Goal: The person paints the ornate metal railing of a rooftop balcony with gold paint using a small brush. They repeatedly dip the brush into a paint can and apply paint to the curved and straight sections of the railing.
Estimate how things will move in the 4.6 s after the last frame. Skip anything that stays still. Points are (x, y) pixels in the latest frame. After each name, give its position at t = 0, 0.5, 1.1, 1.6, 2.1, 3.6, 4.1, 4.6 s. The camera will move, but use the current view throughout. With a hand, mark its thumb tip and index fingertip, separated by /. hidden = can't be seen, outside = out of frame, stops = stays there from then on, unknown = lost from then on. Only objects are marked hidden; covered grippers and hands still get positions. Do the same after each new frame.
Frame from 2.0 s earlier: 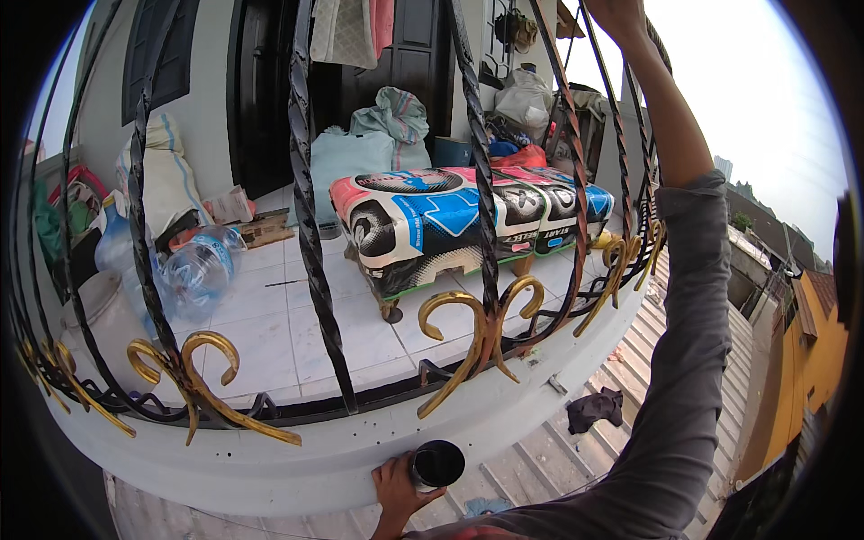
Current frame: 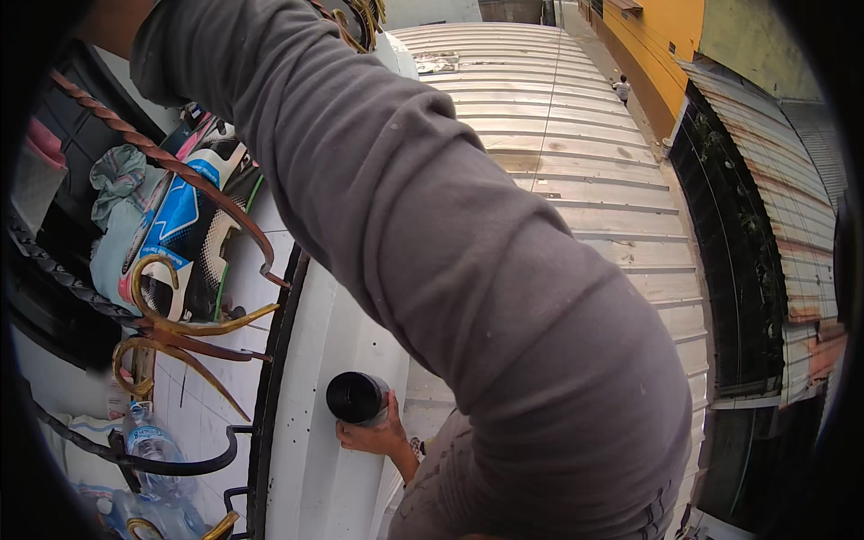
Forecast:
small can of black paint: (358, 400) (364, 397) (372, 394) (375, 394) (382, 396) (380, 396) (370, 401) (359, 411)
paintbrush with brown handle: hidden hidden outside (422, 266) (396, 331) (362, 391) (382, 369) (380, 375)
left hand: (389, 394)/(344, 411) (392, 404)/(347, 410) (402, 392)/(351, 409) (406, 394)/(359, 407) (408, 395)/(360, 405) (406, 390)/(356, 401) (399, 394)/(354, 407) (398, 399)/(346, 411)

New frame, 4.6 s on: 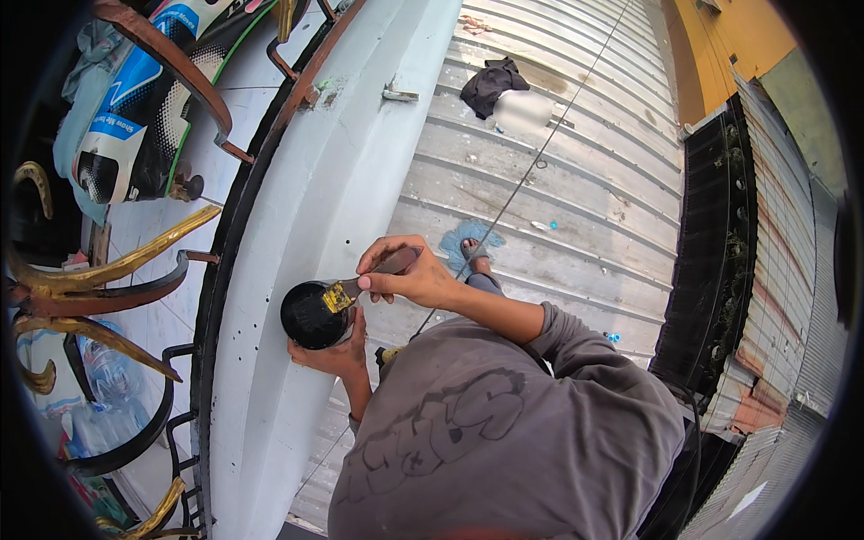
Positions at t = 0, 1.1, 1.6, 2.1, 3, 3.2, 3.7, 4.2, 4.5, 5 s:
small can of black paint: (316, 316) (316, 316) (316, 315) (315, 317) (331, 309) (336, 302) (340, 295) stops
paintbrush with brown handle: (351, 290) (346, 286) (346, 296) (345, 293) (361, 291) (364, 289) (370, 280) (375, 279) (372, 278) (399, 225)
left hand: (362, 308)/(301, 314) (361, 308)/(295, 316) (363, 306)/(299, 313) (362, 307)/(299, 314) (368, 306)/(318, 312) (371, 303)/(322, 305) (376, 300)/(318, 301) (375, 298)/(319, 298) (376, 298)/(319, 299) (372, 297)/(319, 305)
right hand: (361, 283)/(360, 275) (359, 282)/(354, 274) (368, 310)/(362, 300) (364, 309)/(359, 296) (376, 300)/(371, 293) (381, 298)/(377, 293) (384, 292)/(385, 285) (391, 287)/(392, 280) (388, 287)/(384, 281) (427, 220)/(425, 215)

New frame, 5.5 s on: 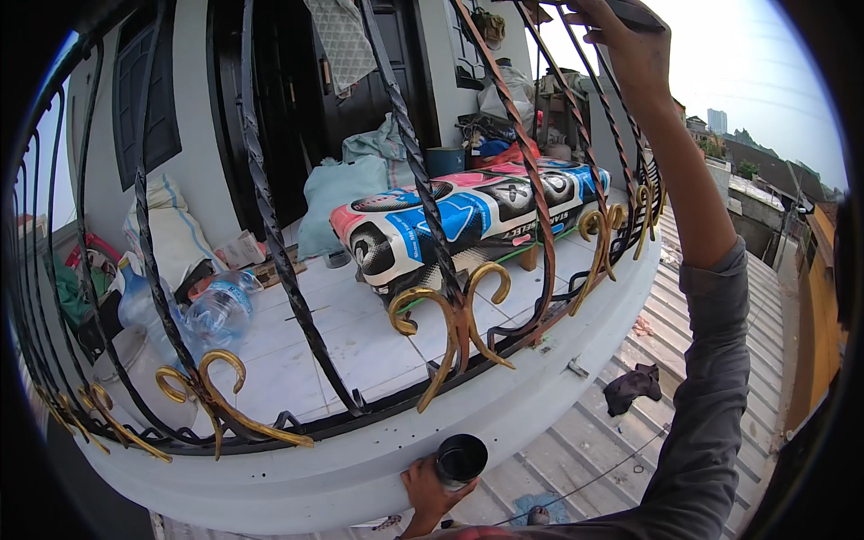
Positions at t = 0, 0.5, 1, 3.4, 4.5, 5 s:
paintbrush with brown handle: (614, 8) (515, 25) hidden hidden (542, 53) (535, 68)
right hand: outside outside/(531, 6) outside unknown

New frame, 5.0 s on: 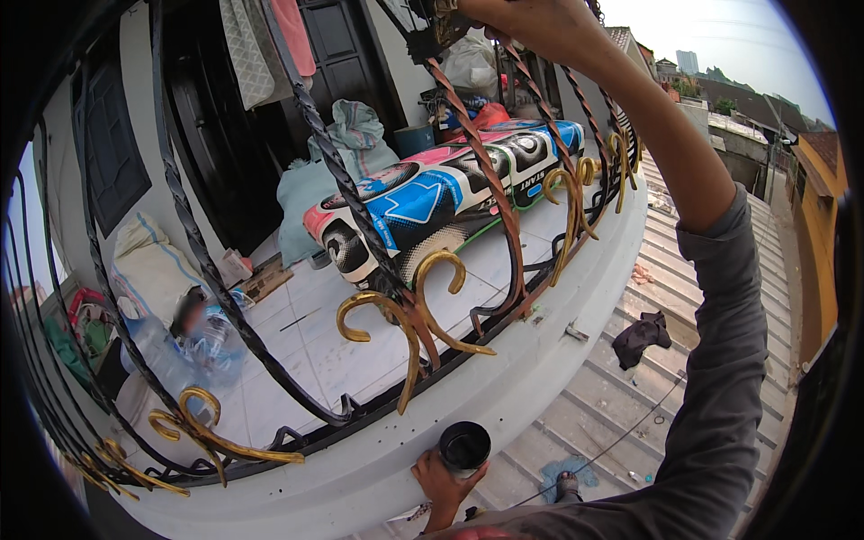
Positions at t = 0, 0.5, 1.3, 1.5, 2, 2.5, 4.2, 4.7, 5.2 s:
small can of black paint: (463, 448) (466, 448) (464, 448) (465, 449) (463, 450) (457, 455) (453, 463) (461, 457) (475, 451)
paintbrush with brown handle: (454, 27) (462, 37) (462, 38) (466, 31) (502, 42) (505, 67) (493, 68) (481, 50) (470, 34)
right hand: outside/(488, 16) outside/(497, 17) (482, 1)/(489, 22) (500, 5)/(508, 26) (518, 45)/(514, 47) (515, 57)/(512, 61) (530, 59)/(533, 64) (497, 44)/(519, 46) (464, 29)/(468, 27)

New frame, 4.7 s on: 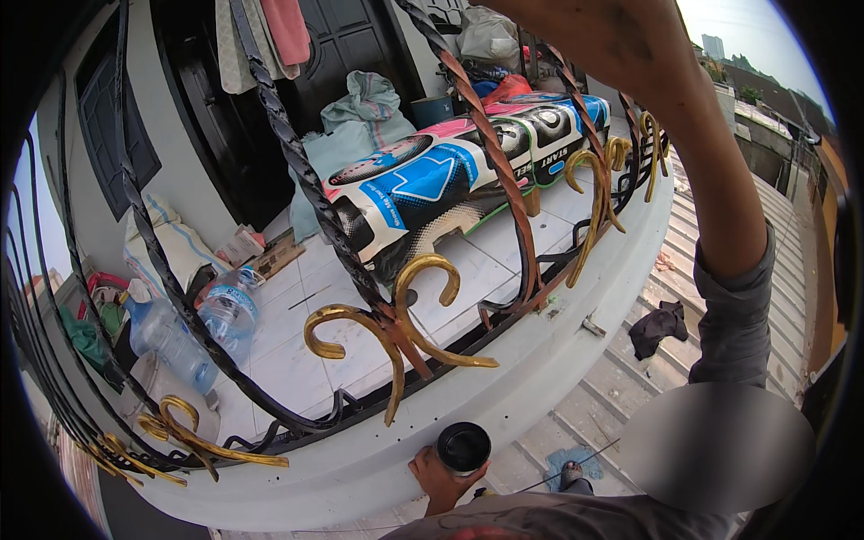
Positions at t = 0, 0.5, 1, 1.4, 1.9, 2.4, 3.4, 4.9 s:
small can of black paint: (463, 450) (478, 446) (479, 443) (478, 443) (477, 442) (467, 444) (452, 448) (468, 443)
paintbrush with brown handle: outside outside (441, 17) (371, 16) outside (540, 48) (519, 17) (561, 40)
right hand: outside outside outside outside outside (556, 38)/(558, 45) (551, 20)/(562, 42) (570, 1)/(570, 13)

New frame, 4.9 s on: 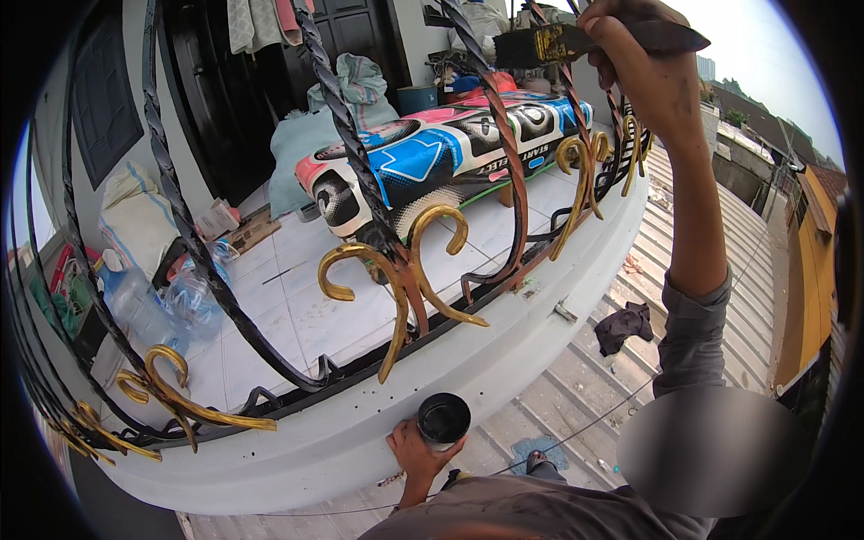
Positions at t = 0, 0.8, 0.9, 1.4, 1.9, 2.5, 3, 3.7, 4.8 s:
small can of black paint: (443, 421) (428, 423) (428, 423) (427, 422) (425, 425) (426, 424) (440, 423) (441, 428) (449, 426)
paintbrush with brown handle: (574, 42) (526, 61) (559, 85) (540, 86) (561, 53) (535, 68) (628, 267) (619, 214) (525, 404)
right hand: (587, 13)/(585, 22) (569, 33)/(572, 52) (576, 50)/(579, 68) (563, 61)/(571, 88) (586, 48)/(586, 77) (566, 48)/(564, 74) (658, 322)/(707, 268) (643, 245)/(667, 209) (546, 404)/(563, 386)

